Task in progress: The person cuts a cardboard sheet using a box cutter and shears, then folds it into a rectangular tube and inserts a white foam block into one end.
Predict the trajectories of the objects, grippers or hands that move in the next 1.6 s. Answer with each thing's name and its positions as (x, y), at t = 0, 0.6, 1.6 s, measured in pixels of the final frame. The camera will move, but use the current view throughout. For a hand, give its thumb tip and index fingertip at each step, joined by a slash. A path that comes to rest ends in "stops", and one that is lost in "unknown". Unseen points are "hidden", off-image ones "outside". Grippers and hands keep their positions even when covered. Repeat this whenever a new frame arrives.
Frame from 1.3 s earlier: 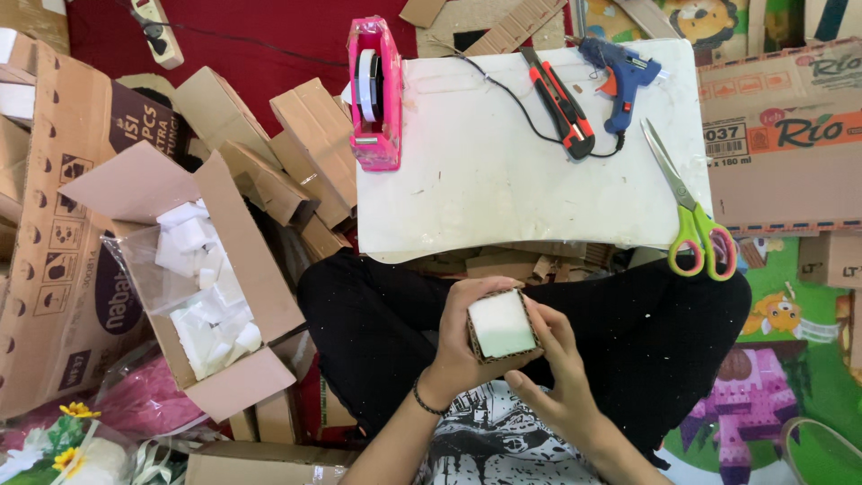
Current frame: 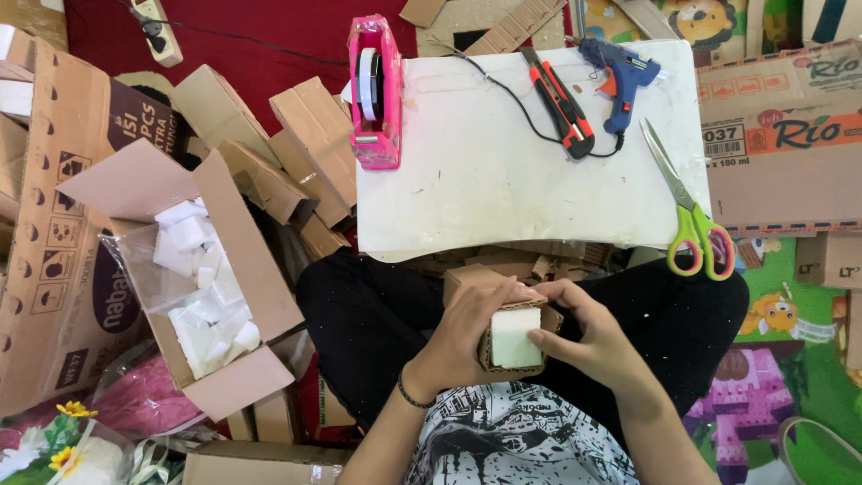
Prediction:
white foam block: (516, 337) (520, 312) (520, 338)
left hand: (535, 374)/(517, 279) (524, 375)/(493, 253) (541, 380)/(506, 274)
right hand: (526, 340)/(530, 303) (541, 336)/(544, 314) (522, 359)/(526, 320)

